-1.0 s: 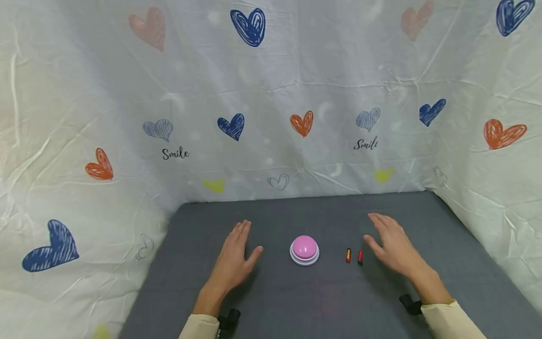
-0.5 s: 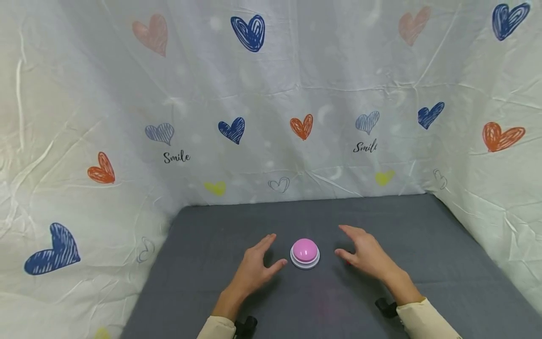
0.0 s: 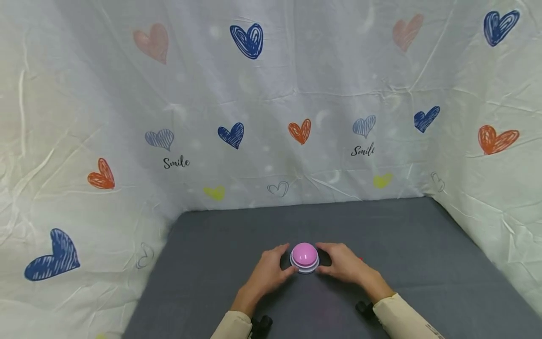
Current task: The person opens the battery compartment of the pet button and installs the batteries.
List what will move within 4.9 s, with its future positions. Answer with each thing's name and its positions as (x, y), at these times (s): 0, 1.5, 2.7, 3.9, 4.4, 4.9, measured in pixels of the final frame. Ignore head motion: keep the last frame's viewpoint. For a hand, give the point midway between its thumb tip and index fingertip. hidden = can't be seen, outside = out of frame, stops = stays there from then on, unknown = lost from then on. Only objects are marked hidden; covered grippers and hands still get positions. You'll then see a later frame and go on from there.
round pink and white pet button: (304, 257) (298, 241) (301, 263) (301, 267) stops
left hand: (277, 253) (271, 237) (272, 256) (275, 262) stops
right hand: (299, 252) (293, 242) (293, 251) (294, 256) (287, 253) (282, 257)

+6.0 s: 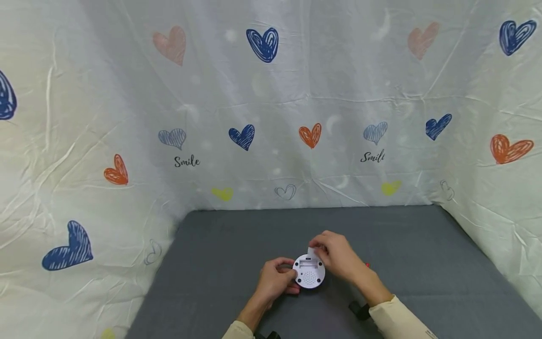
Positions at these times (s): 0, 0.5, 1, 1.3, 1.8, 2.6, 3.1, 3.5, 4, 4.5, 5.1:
white battery cover: (313, 251) (377, 247) (393, 268) stops
red and gold battery: (355, 266) (355, 266) (355, 266) (355, 266) (355, 266) (349, 263) (330, 253) (321, 253) (312, 258) stops
right hand: (296, 246) (356, 241) (373, 258) (371, 257) (342, 259) (329, 260) (314, 252) (305, 251) (298, 256) (294, 258) (299, 249)

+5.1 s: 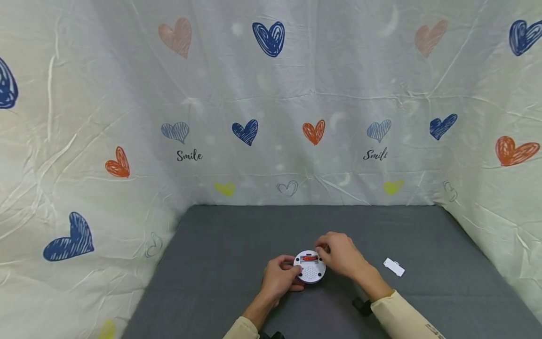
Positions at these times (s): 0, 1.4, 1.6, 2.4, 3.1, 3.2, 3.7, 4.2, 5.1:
red and gold battery: (368, 267) (368, 267) (368, 267) (368, 267) (362, 269) (361, 269) (357, 267) (336, 254) (307, 256)
right hand: (299, 246) (302, 250) (312, 243) (343, 254) (343, 269) (343, 269) (338, 265) (317, 252) (290, 254)

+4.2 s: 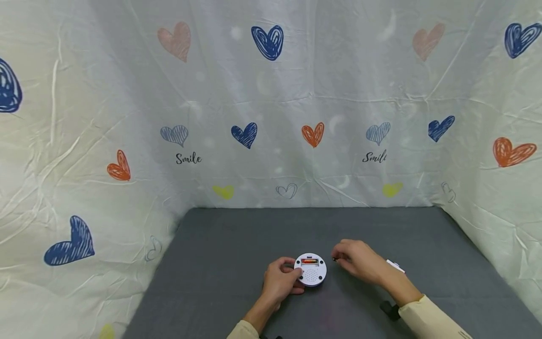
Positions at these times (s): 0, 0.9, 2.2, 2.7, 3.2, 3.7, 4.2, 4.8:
red and gold battery: (335, 259) (306, 260) (308, 265) stops
right hand: (317, 256) (289, 257) (294, 252) (290, 259) (289, 260) (289, 259) (289, 259) (297, 255)

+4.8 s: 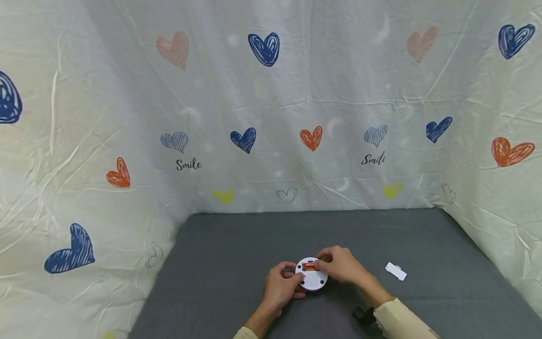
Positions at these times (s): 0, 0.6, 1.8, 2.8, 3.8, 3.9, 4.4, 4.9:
white battery cover: (395, 271) hidden (391, 273) (380, 262) (341, 249) (336, 249) (317, 254) (309, 262)
right hand: (298, 259) (357, 251) (374, 271) (361, 262) (326, 248) (321, 248) (302, 252) (295, 259)

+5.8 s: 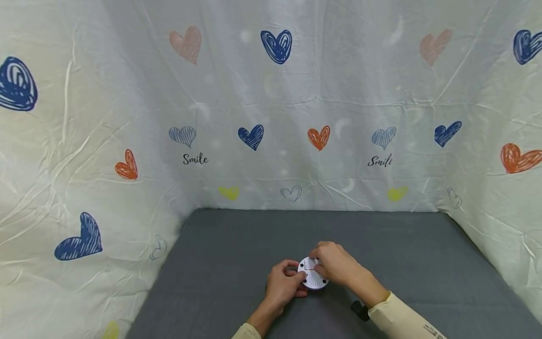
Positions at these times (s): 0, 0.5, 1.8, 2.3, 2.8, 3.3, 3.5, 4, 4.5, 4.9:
right hand: (297, 259) (295, 258) (298, 258) (301, 257) (306, 266) (308, 267) (309, 268) (308, 269) (309, 269) (308, 261)

